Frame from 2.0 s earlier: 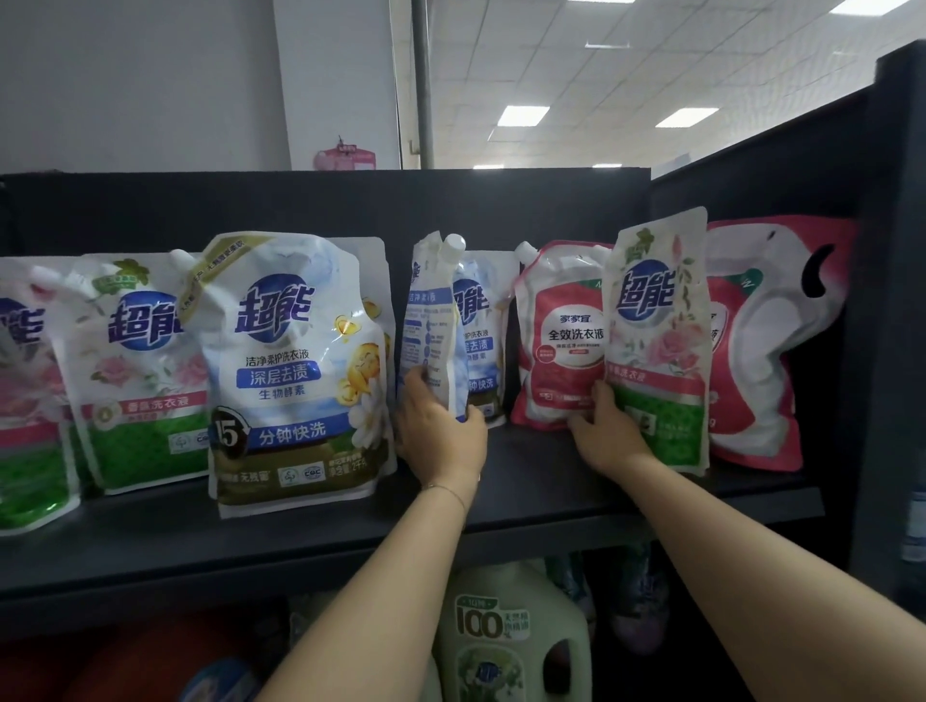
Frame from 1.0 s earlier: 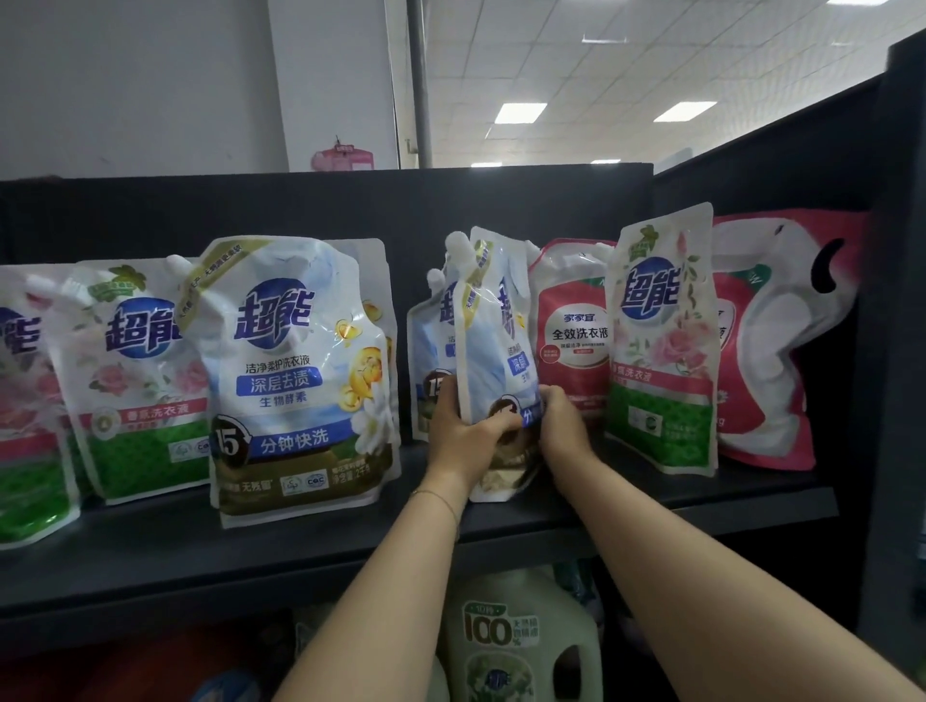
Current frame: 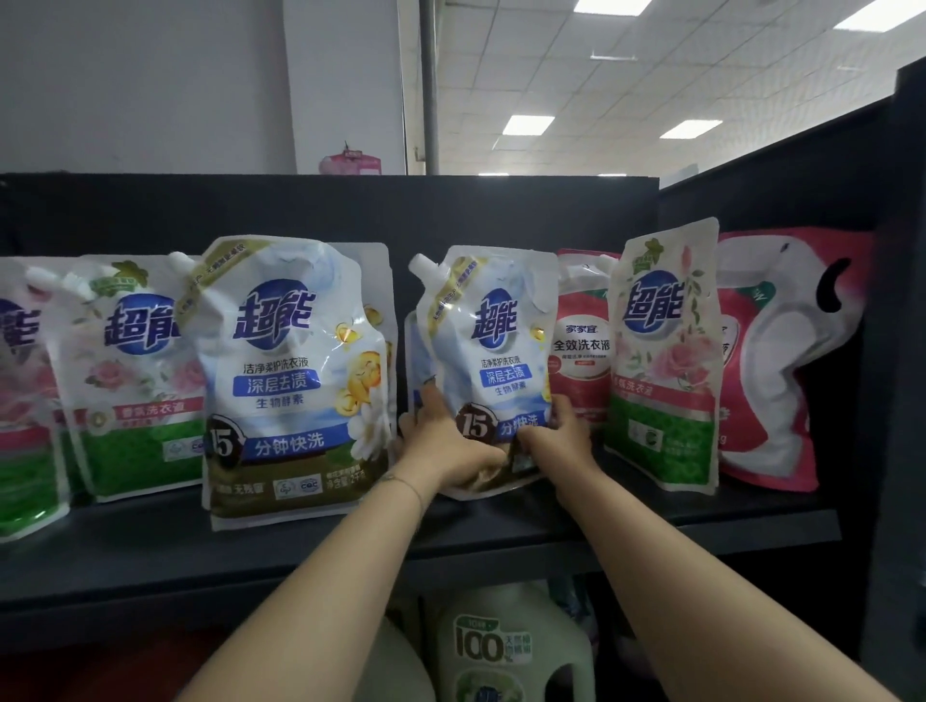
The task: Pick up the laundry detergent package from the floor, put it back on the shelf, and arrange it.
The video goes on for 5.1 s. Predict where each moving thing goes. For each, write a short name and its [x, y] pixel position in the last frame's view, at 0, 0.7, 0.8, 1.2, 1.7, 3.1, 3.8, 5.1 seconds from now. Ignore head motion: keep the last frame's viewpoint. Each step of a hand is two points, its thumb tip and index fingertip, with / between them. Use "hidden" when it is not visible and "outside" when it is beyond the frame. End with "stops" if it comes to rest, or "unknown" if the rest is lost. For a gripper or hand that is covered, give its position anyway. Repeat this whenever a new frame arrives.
small blue and white detergent pouch: [489, 369] [469, 352] [467, 350] [461, 343] [467, 345] [474, 350] [573, 332] [573, 332]
green and white rose-print detergent pouch: [664, 355] [664, 355] [664, 355] [664, 355] [664, 355] [664, 355] [661, 340] [451, 362]
left hand: [512, 459]/[445, 384] [463, 446]/[473, 353] [462, 454]/[472, 357] [454, 439]/[463, 351] [462, 416]/[483, 363] [510, 434]/[506, 398] [607, 400]/[622, 402] [462, 435]/[447, 417]
right hand: [512, 435]/[521, 402] [478, 460]/[483, 365] [501, 456]/[478, 371] [495, 427]/[469, 362] [500, 426]/[480, 376] [532, 419]/[548, 428] [670, 439]/[691, 452] [500, 454]/[505, 441]

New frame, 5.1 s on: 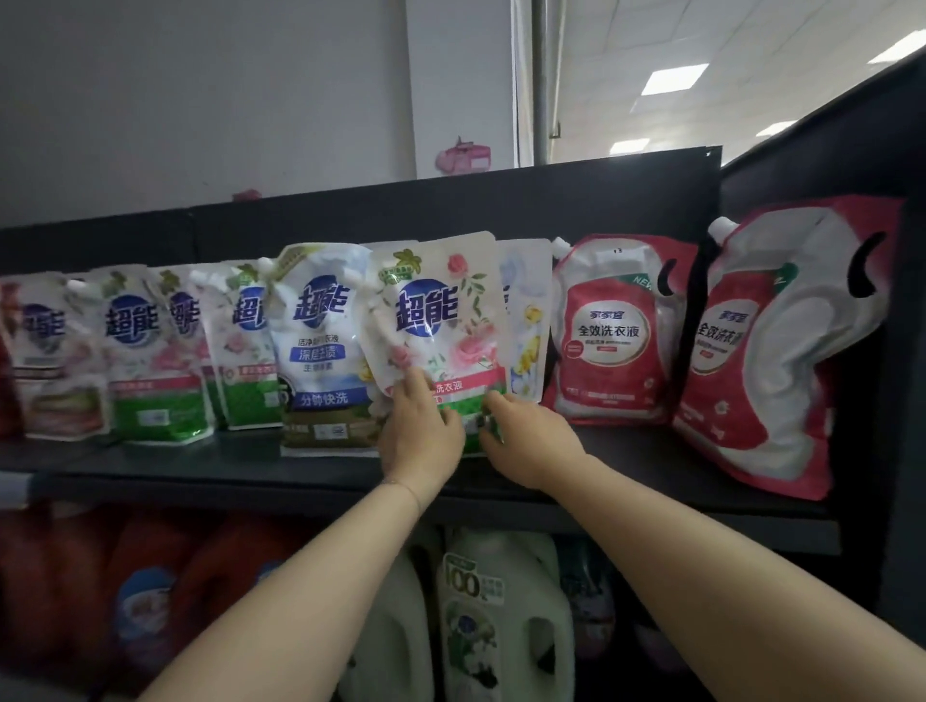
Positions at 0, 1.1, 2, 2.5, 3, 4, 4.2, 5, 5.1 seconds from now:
pink and white detergent pouch: [774, 344] [783, 352] [699, 348] [605, 343] [609, 341] [608, 337] [614, 336] [640, 342] [640, 342]
left hand: [446, 403]/[430, 387] [642, 405]/[629, 393] [626, 353]/[651, 373] [569, 355]/[540, 340] [623, 433]/[627, 354] [620, 409]/[625, 343] [584, 419]/[607, 354] [396, 399]/[407, 412] [391, 394]/[407, 405]
right hand: [479, 423]/[488, 413] [754, 404]/[750, 388] [709, 426]/[674, 377] [611, 416]/[595, 357] [594, 448]/[597, 350] [592, 433]/[598, 349] [587, 425]/[593, 363] [453, 392]/[510, 355] [450, 393]/[508, 368]

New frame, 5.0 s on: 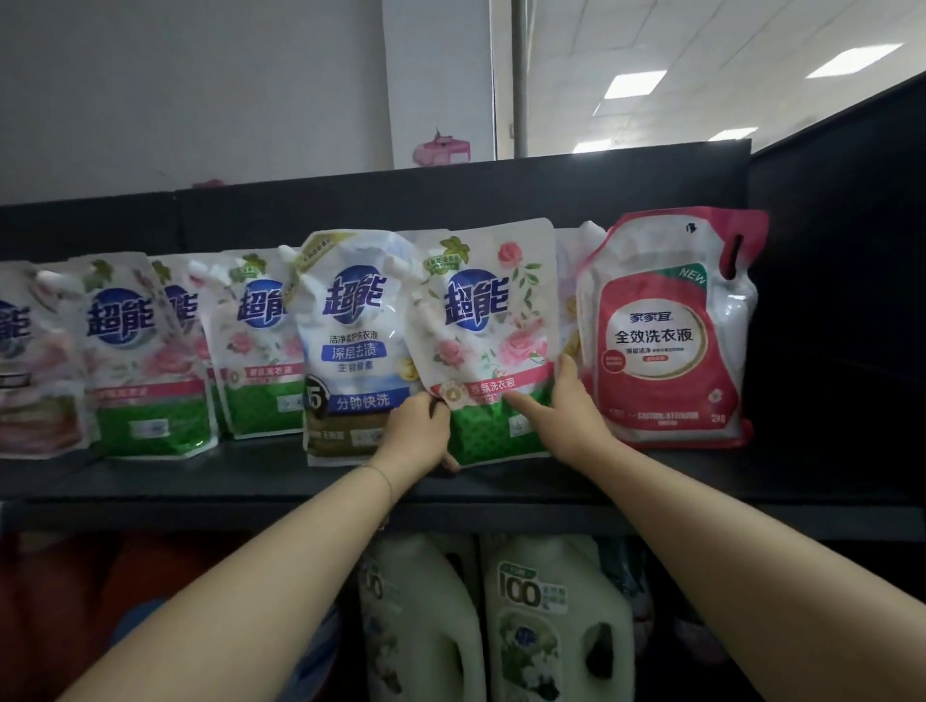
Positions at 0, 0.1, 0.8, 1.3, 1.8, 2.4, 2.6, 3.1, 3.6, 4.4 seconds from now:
green and white rose-print detergent pouch: [486, 342] [485, 341] [494, 349] [298, 322] [167, 338] [201, 351] [198, 353] [236, 349] [211, 350] [215, 350]
left hand: [442, 399]/[451, 413] [436, 394]/[450, 406] [415, 396]/[440, 408] [179, 372]/[207, 393] [88, 387]/[106, 392] [199, 415]/[166, 355] [194, 450]/[177, 358] [202, 441]/[195, 357] [198, 447]/[188, 353] [226, 439]/[202, 340]
right hand: [506, 390]/[557, 350] [504, 391]/[555, 364] [578, 377]/[567, 400] [405, 352]/[397, 376] [178, 392]/[262, 347] [187, 410]/[198, 350] [177, 440]/[159, 365] [199, 428]/[212, 358] [189, 424]/[179, 352] [201, 383]/[234, 313]

